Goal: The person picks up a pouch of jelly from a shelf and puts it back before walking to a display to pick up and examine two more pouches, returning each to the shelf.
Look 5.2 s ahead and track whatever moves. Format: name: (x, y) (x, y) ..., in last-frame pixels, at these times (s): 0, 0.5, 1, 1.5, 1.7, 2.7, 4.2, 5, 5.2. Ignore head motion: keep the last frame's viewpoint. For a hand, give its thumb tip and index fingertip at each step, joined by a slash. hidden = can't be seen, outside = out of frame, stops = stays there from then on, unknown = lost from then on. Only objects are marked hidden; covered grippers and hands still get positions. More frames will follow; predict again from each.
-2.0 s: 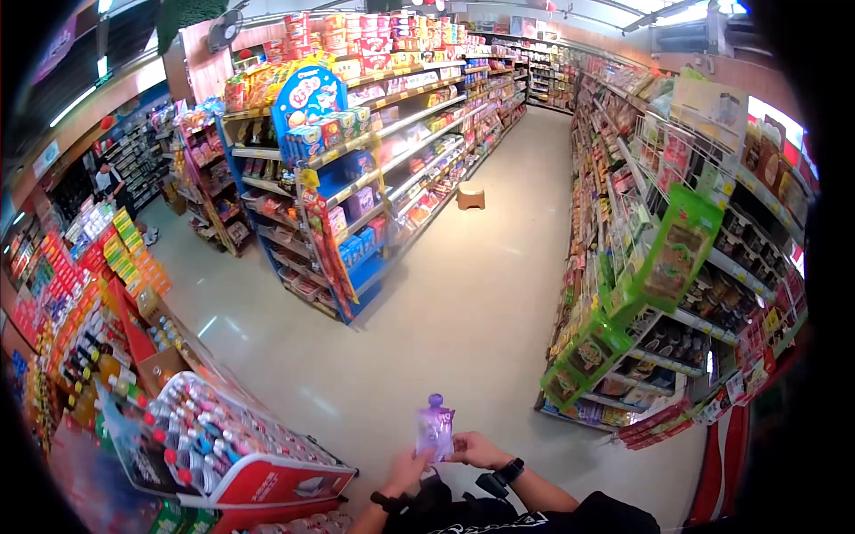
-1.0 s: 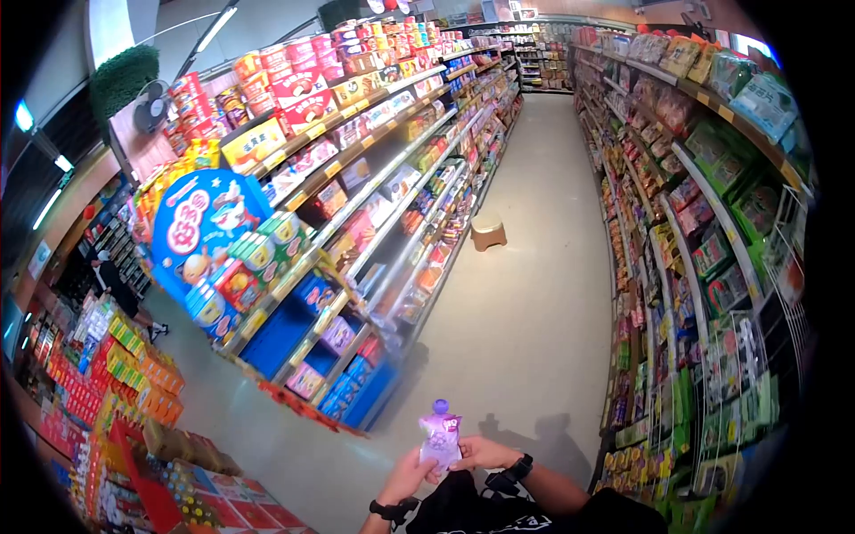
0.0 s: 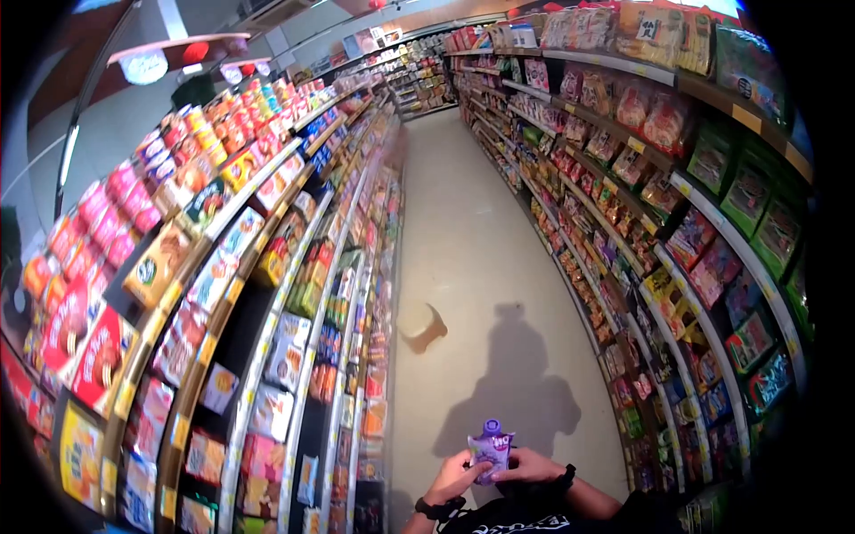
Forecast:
purple jelly pouch: (490, 453) (459, 315) (469, 207) (469, 166) (455, 155) (452, 126) (458, 95) (482, 83) (484, 79)
left hand: (489, 463)/(487, 456) (459, 323)/(461, 321) (469, 208)/(469, 212) (469, 162)/(468, 166) (455, 155)/(455, 157) (450, 122)/(451, 125) (457, 95)/(457, 96) (478, 81)/(481, 80) (480, 81)/(483, 81)
right hand: (491, 477)/(484, 466) (463, 324)/(459, 323) (469, 209)/(468, 213) (469, 169)/(467, 174) (455, 153)/(456, 158) (451, 130)/(451, 131) (454, 96)/(457, 96) (480, 84)/(482, 84) (483, 81)/(485, 79)

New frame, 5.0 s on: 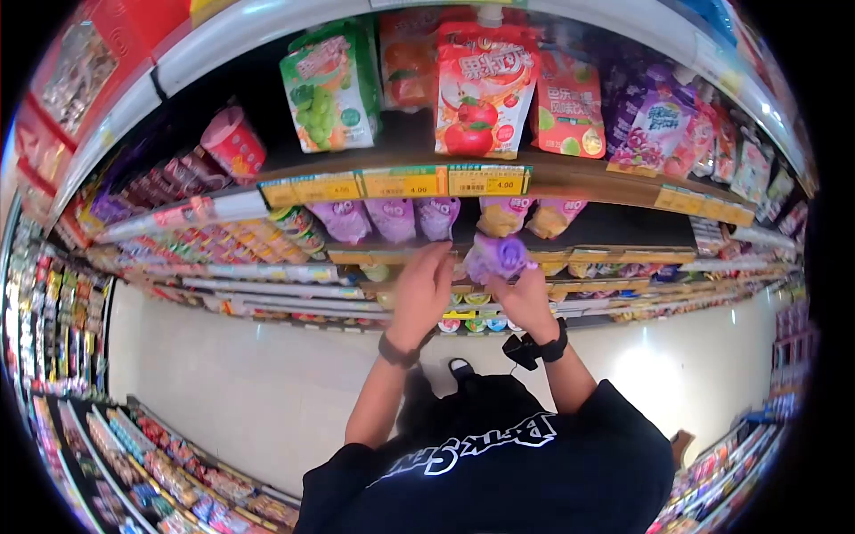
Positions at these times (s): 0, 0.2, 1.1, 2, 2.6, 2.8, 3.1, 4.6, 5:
purple jelly pouch: (497, 259) (504, 226) (478, 217) (478, 220) (478, 220) (478, 220) (478, 220) hidden hidden
left hand: (449, 264)/(447, 247) (457, 256)/(455, 239) (463, 249)/(461, 238) (472, 242)/(464, 236) (489, 254)/(482, 249) (528, 281)/(523, 272) (592, 323)/(584, 320) (758, 388)/(754, 385) (769, 371)/(763, 370)
right hand: (488, 279)/(489, 259) (497, 247)/(507, 225) (485, 232)/(493, 212) (529, 224)/(532, 216) (532, 224)/(534, 217) (545, 235)/(549, 228) (592, 299)/(598, 293) (760, 385)/(762, 378) (769, 369)/(769, 364)

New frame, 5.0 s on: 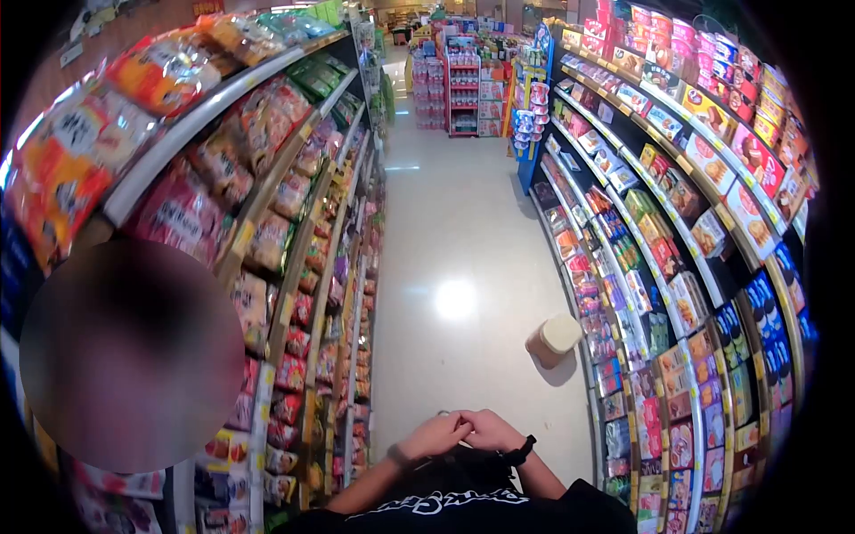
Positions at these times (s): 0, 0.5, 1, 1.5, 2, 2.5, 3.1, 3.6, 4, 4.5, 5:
left hand: (471, 423)/(464, 420) (426, 271)/(428, 276) (461, 156)/(461, 162) (473, 120)/(473, 125) (457, 107)/(457, 111) (453, 79)/(452, 82) (433, 68)/(432, 71) (413, 64)/(411, 66) (397, 67)/(395, 70) (382, 65)/(382, 67) (380, 61)/(379, 63)
right hand: (465, 432)/(455, 422) (428, 276)/(420, 275) (459, 165)/(457, 164) (473, 126)/(468, 125) (456, 104)/(453, 105) (452, 83)/(450, 83) (433, 71)/(430, 72) (415, 68)/(413, 69) (399, 70)/(397, 71) (384, 61)/(383, 63) (386, 59)/(386, 60)

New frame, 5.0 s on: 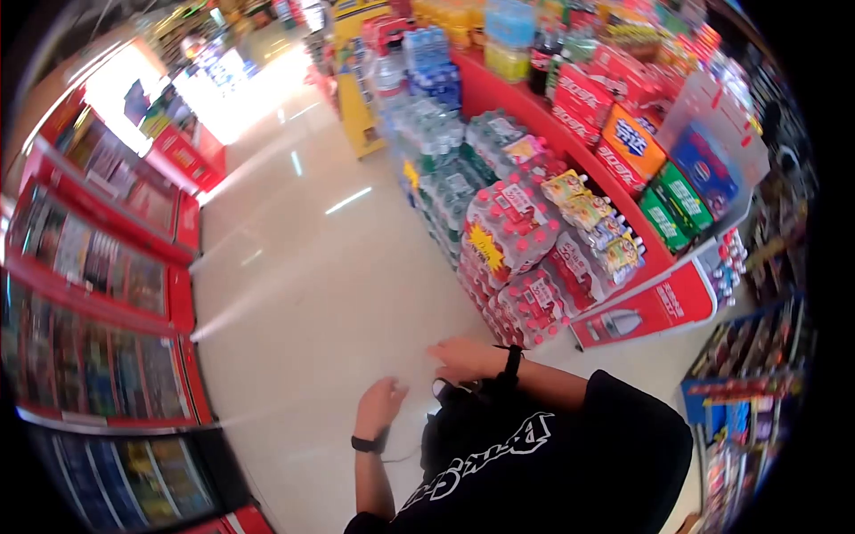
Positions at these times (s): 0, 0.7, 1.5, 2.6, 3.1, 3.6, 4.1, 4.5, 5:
pink and yellow jelly pouch: (524, 150) (524, 150) (525, 145) (558, 372) (637, 446) (683, 481) (715, 507) hidden hidden
left hand: (405, 389)/(396, 384) (444, 227)/(437, 222) (469, 159)/(470, 166) (538, 368)/(542, 371) (624, 441)/(616, 442) (682, 479)/(680, 474) (714, 506)/(711, 503) unknown
right hand: (439, 373)/(431, 357) (510, 164)/(513, 169) (515, 156)/(512, 161) (529, 374)/(525, 373) (624, 447)/(617, 447) (676, 478)/(674, 477) (717, 507)/(715, 506) unknown

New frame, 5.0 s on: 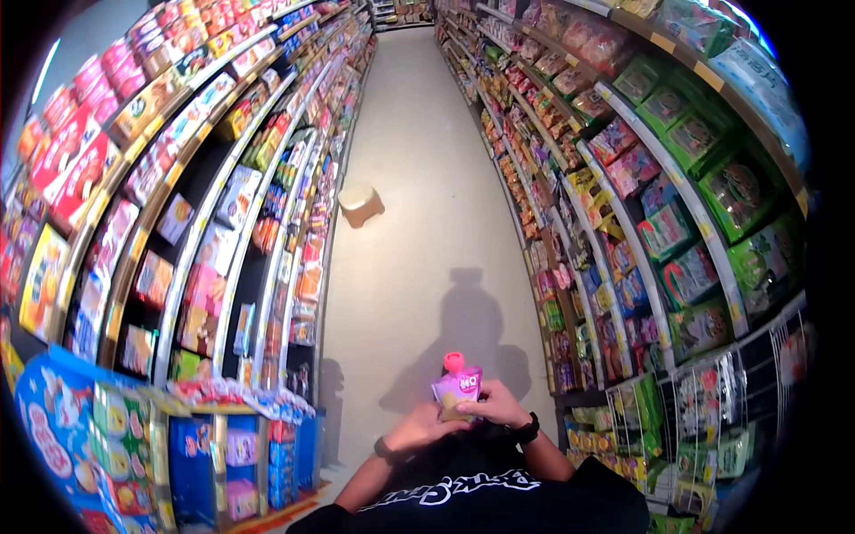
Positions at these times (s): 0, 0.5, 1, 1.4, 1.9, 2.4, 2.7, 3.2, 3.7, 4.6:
pink and yellow jelly pouch: (457, 391) (416, 213) (417, 133) (439, 93) (434, 58) (429, 43) (432, 39) (426, 24) (423, 19) (465, 3)
left hand: (469, 422)/(466, 412) (433, 242)/(430, 245) (418, 138)/(417, 145) (440, 95)/(443, 99) (439, 60)/(439, 65) (429, 43)/(429, 47) (431, 36)/(432, 40) (426, 23)/(426, 26) (423, 19)/(424, 22) (455, 8)/(455, 9)
right hand: (459, 408)/(455, 400) (420, 203)/(429, 214) (416, 129)/(419, 138) (441, 90)/(443, 100) (435, 54)/(439, 62) (428, 40)/(428, 44) (432, 39)/(430, 43) (427, 23)/(428, 28) (422, 18)/(423, 22) (463, 3)/(464, 4)

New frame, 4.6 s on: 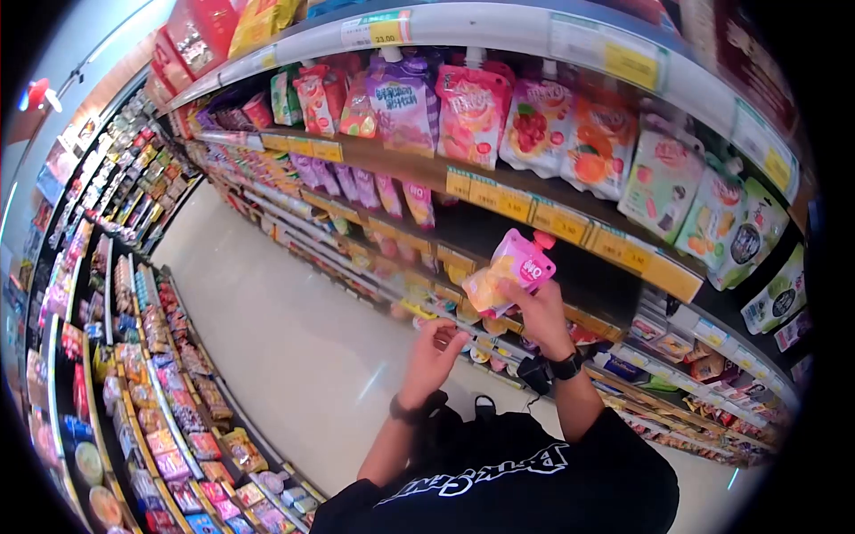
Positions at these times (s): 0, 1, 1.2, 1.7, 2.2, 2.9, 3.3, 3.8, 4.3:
left hand: (467, 336)/(455, 325) (411, 222)/(409, 203) (412, 223)/(412, 206) (441, 270)/(442, 259) (527, 480)/(532, 471) outside unknown
right hand: (504, 283)/(501, 278) (447, 197)/(452, 185) (449, 203)/(456, 188) (452, 253)/(459, 246) (531, 477)/(536, 469) outside outside unknown

